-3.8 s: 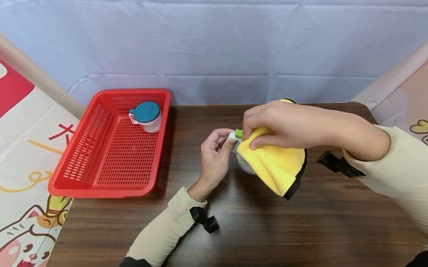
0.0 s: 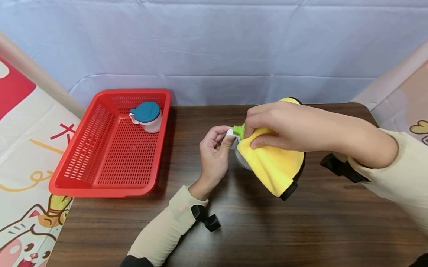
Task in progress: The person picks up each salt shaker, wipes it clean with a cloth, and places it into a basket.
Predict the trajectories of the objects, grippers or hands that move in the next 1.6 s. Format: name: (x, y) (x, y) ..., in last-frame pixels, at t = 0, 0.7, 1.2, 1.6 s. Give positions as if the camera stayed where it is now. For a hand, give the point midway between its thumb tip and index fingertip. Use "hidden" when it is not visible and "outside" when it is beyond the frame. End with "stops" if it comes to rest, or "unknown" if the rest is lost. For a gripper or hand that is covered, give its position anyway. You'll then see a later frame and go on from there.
yellow cloth with black trim: (275, 157) (273, 154) (274, 148) (284, 136)
right hand: (255, 148) (253, 142) (255, 133) (265, 118)

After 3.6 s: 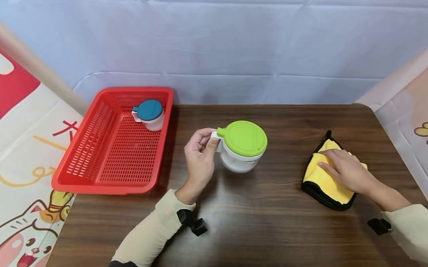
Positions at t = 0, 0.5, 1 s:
salt shaker with green lid: (241, 146) (226, 148) (215, 145)
left hand: (223, 134) (208, 135) (198, 129)

